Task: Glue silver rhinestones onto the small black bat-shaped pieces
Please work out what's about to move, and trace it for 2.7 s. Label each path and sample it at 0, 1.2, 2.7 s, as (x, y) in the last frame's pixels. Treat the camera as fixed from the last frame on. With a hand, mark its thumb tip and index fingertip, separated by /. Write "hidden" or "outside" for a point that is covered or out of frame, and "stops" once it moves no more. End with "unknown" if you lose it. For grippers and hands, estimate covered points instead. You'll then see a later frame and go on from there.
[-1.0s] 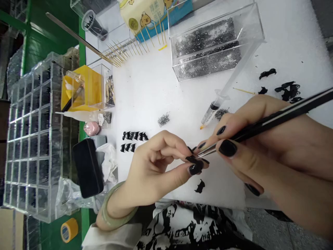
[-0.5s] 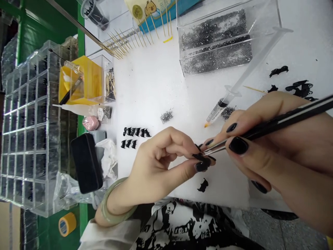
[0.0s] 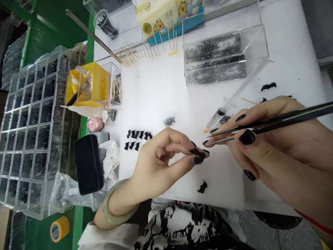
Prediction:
black and silver tweezers with yellow end: (284, 121) (278, 125) (281, 110)
small black bat-shaped piece: (200, 153) (156, 152) (154, 142)
left hand: (198, 156)/(194, 150) (152, 157)/(154, 148) (157, 147)/(154, 147)
right hand: (240, 127)/(241, 123) (224, 138)/(230, 129) (224, 129)/(228, 119)

